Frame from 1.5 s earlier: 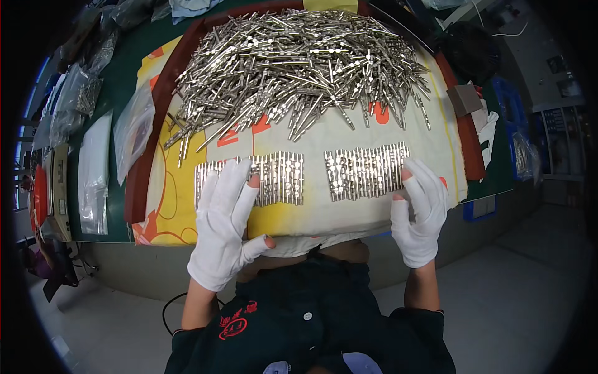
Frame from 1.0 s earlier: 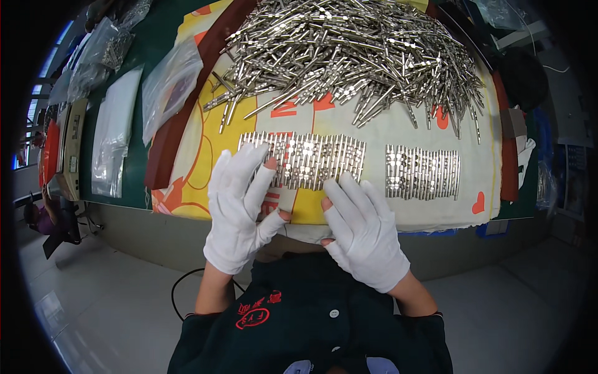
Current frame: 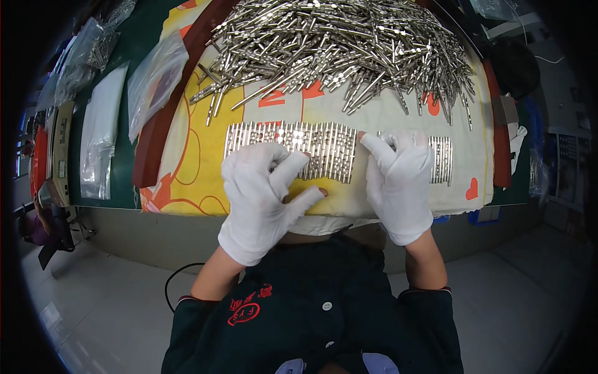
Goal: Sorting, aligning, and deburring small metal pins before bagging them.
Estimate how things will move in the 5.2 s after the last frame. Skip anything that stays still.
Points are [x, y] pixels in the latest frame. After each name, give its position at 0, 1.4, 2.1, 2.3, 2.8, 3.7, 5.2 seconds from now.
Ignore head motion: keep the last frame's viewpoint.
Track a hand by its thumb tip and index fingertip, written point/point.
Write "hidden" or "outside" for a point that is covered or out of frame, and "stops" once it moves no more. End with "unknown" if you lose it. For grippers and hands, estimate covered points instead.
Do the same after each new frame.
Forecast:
single metal pin: [353, 155] [353, 142] [348, 147] [347, 148] [346, 150] [342, 148] [349, 170]
left hand: [305, 191]/[300, 160] [348, 185]/[344, 171] [343, 175]/[344, 175] [342, 177]/[343, 179] [343, 179]/[344, 171] [341, 175]/[332, 167] [337, 186]/[334, 182]
right hand: [374, 160]/[364, 140] [353, 125]/[351, 118] [341, 158]/[344, 162] [342, 159]/[344, 162] [343, 166]/[345, 163] [356, 139]/[339, 138] [353, 175]/[350, 159]

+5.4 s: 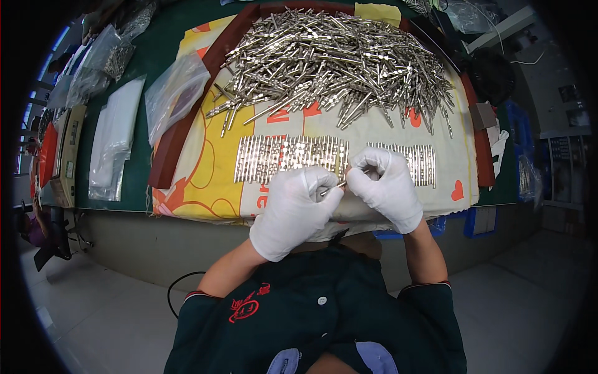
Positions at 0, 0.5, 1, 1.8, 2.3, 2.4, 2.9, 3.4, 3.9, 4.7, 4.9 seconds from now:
long row of metal pins: [292, 159] [292, 159] [292, 159] [292, 159] [287, 158] [285, 157] [277, 156] [274, 155] [286, 158] stops
single metal pin: [340, 184] [354, 200] [355, 169] [346, 159] hidden hidden hidden hidden hidden hidden hidden
left hand: [333, 187]/[330, 185] [344, 208]/[338, 212] [291, 202]/[284, 179] [227, 173]/[220, 160] [232, 177]/[235, 161] [231, 176]/[233, 161] [218, 179]/[221, 159] [221, 178]/[223, 163] [218, 175]/[221, 160] [210, 171]/[216, 160] [210, 171]/[216, 160]
right hand: [345, 178]/[342, 173] [352, 200]/[353, 199] [360, 159]/[357, 153] [348, 183]/[352, 157] [326, 206]/[326, 162] [316, 212]/[314, 168] [279, 218]/[275, 165] [284, 220]/[282, 158] [304, 228]/[310, 168] [344, 217]/[369, 168] [330, 220]/[354, 167]

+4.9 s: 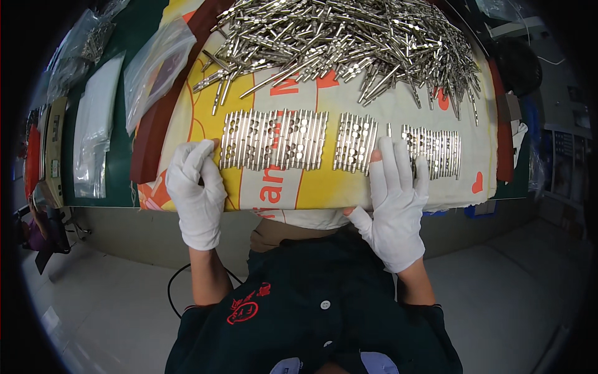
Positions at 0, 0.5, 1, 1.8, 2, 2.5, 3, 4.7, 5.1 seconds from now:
short row of metal pins: [432, 153] [434, 154] [427, 152] [414, 153] [414, 155] [416, 154] [411, 154] stops
left hand: [202, 155]/[209, 142] [204, 156]/[211, 141] [199, 155]/[207, 143] [193, 157]/[201, 144] [192, 157]/[200, 145] [192, 157]/[200, 145] [189, 156]/[197, 143] [192, 158]/[198, 146] [190, 161]/[197, 148]
right hand: [345, 209]/[376, 150] [378, 190]/[420, 142] [348, 206]/[394, 150] [404, 190]/[452, 155] [400, 191]/[450, 154] [385, 199]/[433, 149] [418, 189]/[464, 157] [434, 176]/[444, 155] [417, 186]/[435, 161]

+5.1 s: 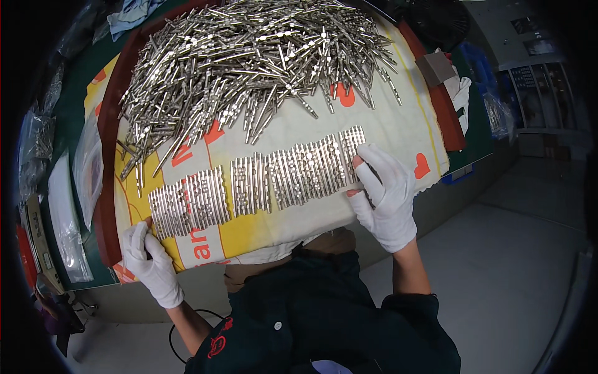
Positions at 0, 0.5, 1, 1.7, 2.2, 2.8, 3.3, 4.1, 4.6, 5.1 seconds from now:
long row of metal pins: [209, 197] [209, 197] [209, 197] [209, 197] [213, 190] [212, 191] [215, 191] [221, 189] stops
short row of metal pins: [316, 169] [316, 169] [316, 169] [316, 169] [316, 169] [326, 160] [330, 160] stops
left hand: [142, 234]/[142, 223] [141, 234]/[141, 223] [141, 236]/[141, 225] [139, 240]/[134, 226] [249, 272]/[273, 207] [294, 279]/[328, 210] [157, 233]/[147, 225] [176, 222]/[166, 208] [182, 221]/[173, 206] [168, 220]/[155, 205]
right hand: [348, 193]/[356, 163] [349, 194]/[360, 161] [369, 181]/[369, 158] [361, 189]/[357, 162] [390, 185]/[390, 158] [394, 170]/[391, 151] [396, 163]/[391, 147] [393, 159]/[389, 147] [392, 162]/[388, 149] [275, 253]/[271, 175]

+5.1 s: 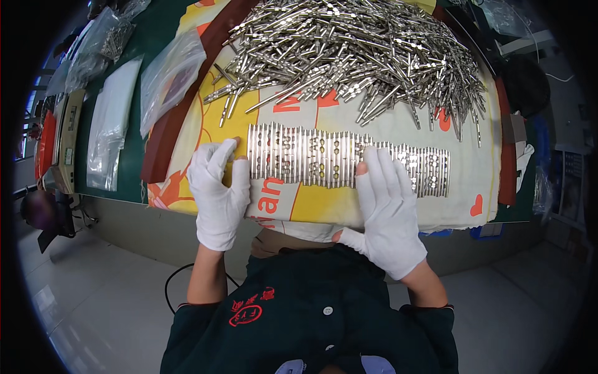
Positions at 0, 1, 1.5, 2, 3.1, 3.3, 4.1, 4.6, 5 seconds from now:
long row of metal pins: [313, 156] [302, 149] stops
left hand: [236, 163]/[231, 143] [231, 160]/[227, 139] [230, 160]/[226, 139] [236, 160]/[229, 141] [239, 161]/[232, 138] [241, 161]/[233, 139] [239, 158]/[233, 139] [281, 189]/[281, 169] [294, 188]/[300, 180]
right hand: [333, 235]/[363, 162] [415, 204]/[428, 168] [425, 201]/[435, 181] [413, 196]/[418, 178] [411, 191]/[411, 183] [408, 191]/[408, 186] [376, 189]/[371, 180] [332, 172]/[312, 162] [328, 171]/[318, 167]

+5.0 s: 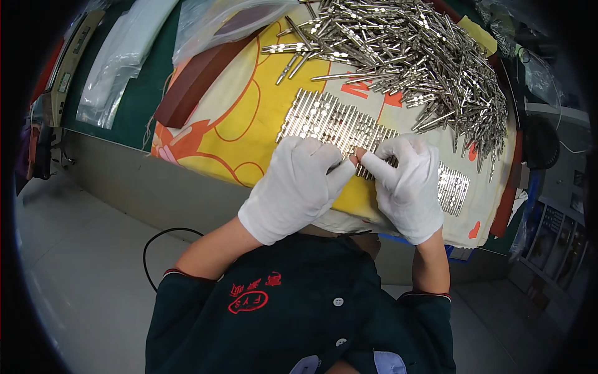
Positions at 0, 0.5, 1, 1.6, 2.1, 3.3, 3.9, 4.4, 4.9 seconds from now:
long row of metal pins: [343, 129] [343, 129] [343, 129] [343, 129] [343, 129] [343, 129] [343, 129] [351, 139] [334, 123]
left hand: [332, 175]/[344, 169] [329, 176]/[344, 170] [319, 171]/[342, 159] [328, 173]/[343, 169] [330, 172]/[342, 167] [328, 172]/[348, 166] [306, 165]/[317, 150] [295, 121]/[284, 101] [312, 111]/[306, 101]
right hand: [372, 167]/[367, 161] [373, 167]/[360, 154] [416, 175]/[408, 159] [376, 163]/[363, 149] [379, 163]/[369, 153] [380, 150]/[369, 136] [430, 167]/[428, 159] [420, 176]/[421, 171] [363, 157]/[364, 149]

